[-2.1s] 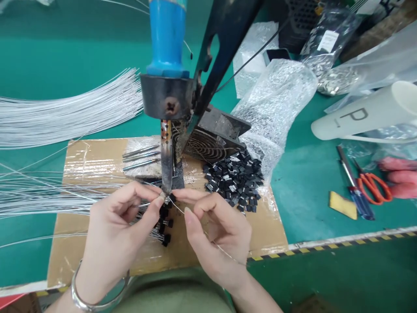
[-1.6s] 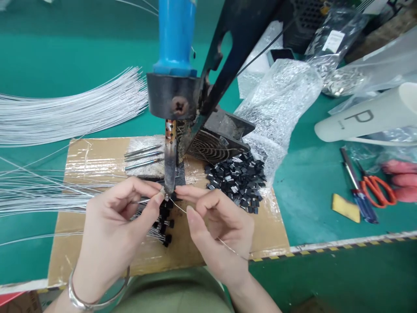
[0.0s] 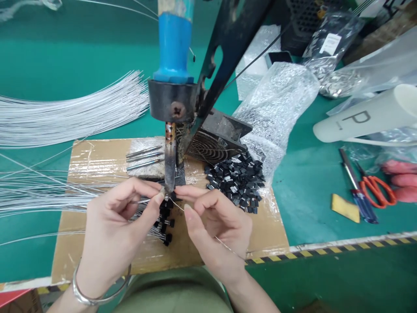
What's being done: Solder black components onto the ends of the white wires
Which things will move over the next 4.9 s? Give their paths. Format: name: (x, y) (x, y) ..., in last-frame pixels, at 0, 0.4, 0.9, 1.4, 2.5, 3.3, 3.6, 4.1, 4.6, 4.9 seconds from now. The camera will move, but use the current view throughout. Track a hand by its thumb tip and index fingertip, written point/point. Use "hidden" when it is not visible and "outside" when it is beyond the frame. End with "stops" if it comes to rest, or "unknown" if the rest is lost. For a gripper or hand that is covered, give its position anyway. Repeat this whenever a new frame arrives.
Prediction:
thin solder wire: (205, 228) (204, 228) (204, 229) (204, 229) (203, 231) (202, 233) stops
right hand: (182, 209)/(191, 222) (181, 210)/(190, 223) (181, 209)/(190, 222) (182, 208)/(189, 221) (180, 210)/(187, 221) (179, 211)/(184, 221) stops

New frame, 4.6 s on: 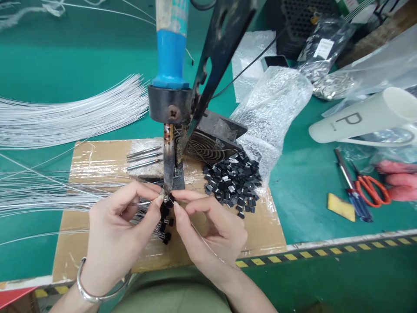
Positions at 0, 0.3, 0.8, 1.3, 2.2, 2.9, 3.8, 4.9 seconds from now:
thin solder wire: (198, 233) (198, 233) (201, 229) (255, 208) (256, 212) (205, 260) (212, 263) (209, 238)
small bunch of white wires: hidden hidden hidden hidden outside (48, 259) (74, 213) (82, 203)
left hand: (162, 200)/(161, 205) (161, 199)/(160, 205) (158, 198)/(159, 204) (79, 165)/(81, 160) (50, 158)/(49, 157) (135, 247)/(143, 245) (161, 247)/(147, 268) (167, 220)/(162, 234)
right hand: (176, 210)/(180, 219) (177, 208)/(181, 219) (183, 204)/(186, 215) (264, 197)/(240, 197) (269, 204)/(237, 202) (192, 299)/(185, 236) (182, 262)/(184, 269) (188, 214)/(188, 232)

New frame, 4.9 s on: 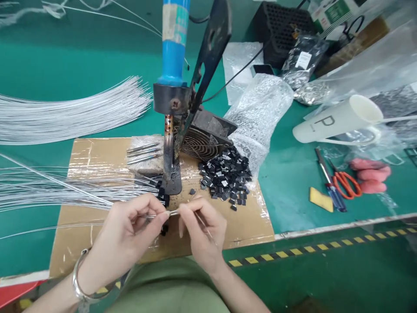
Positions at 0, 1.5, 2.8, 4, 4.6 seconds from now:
thin solder wire: (205, 226) (206, 220) (207, 217) (208, 217) (207, 220)
right hand: (185, 205)/(185, 222) (171, 208)/(168, 209) (172, 208)/(168, 210) (173, 203)/(168, 210) (179, 203)/(166, 204)

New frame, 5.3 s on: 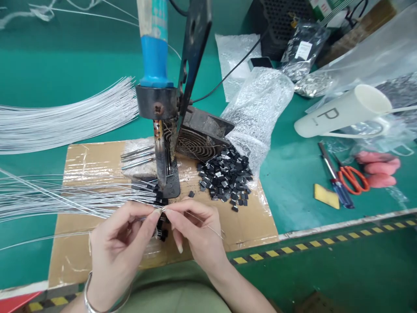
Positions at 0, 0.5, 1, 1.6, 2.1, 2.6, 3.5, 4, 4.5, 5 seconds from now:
thin solder wire: (205, 225) (206, 222) (206, 222) (231, 217) (218, 234) (217, 234) (212, 224) (206, 225) (206, 225) (207, 228)
small black component: (192, 194) (192, 194) (192, 194) (192, 194) (193, 197) (192, 195) (178, 204) (166, 206) (166, 207) (164, 201)
left hand: (154, 213)/(156, 220) (155, 218)/(155, 222) (156, 215)/(156, 218) (154, 209)/(152, 207) (153, 211)/(152, 211) (156, 210)/(155, 210) (153, 210)/(152, 209) (157, 210)/(160, 216) (157, 211)/(157, 216) (159, 203)/(158, 207)
right hand: (166, 213)/(164, 215) (167, 213)/(169, 217) (170, 210)/(167, 213) (207, 196)/(196, 193) (194, 196)/(191, 198) (197, 197)/(187, 194) (177, 200)/(173, 201) (166, 203)/(164, 202) (166, 204)/(163, 204) (195, 205)/(189, 176)

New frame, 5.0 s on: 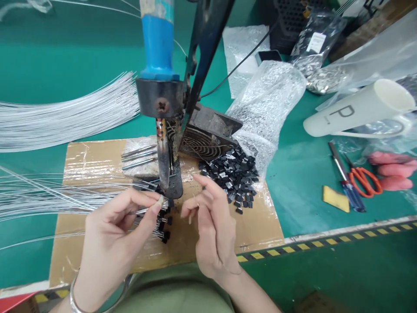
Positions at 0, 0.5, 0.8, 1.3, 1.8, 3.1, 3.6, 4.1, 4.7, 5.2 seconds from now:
thin solder wire: (211, 233) (205, 228) (199, 225) (199, 222) (199, 223) (197, 228) stops
small bunch of white wires: (75, 202) (74, 198) (74, 195) (73, 192) (71, 191) stops
small black component: (166, 203) (164, 198) (166, 195) stops
left hand: (160, 205)/(159, 209) (159, 201)/(158, 206) (157, 199)/(157, 202) stops
right hand: (198, 207)/(193, 177) (193, 204)/(195, 221) (177, 206)/(184, 219) (176, 204)/(187, 217) (176, 205)/(186, 216) (174, 208)/(181, 219) (174, 208)/(180, 217) stops

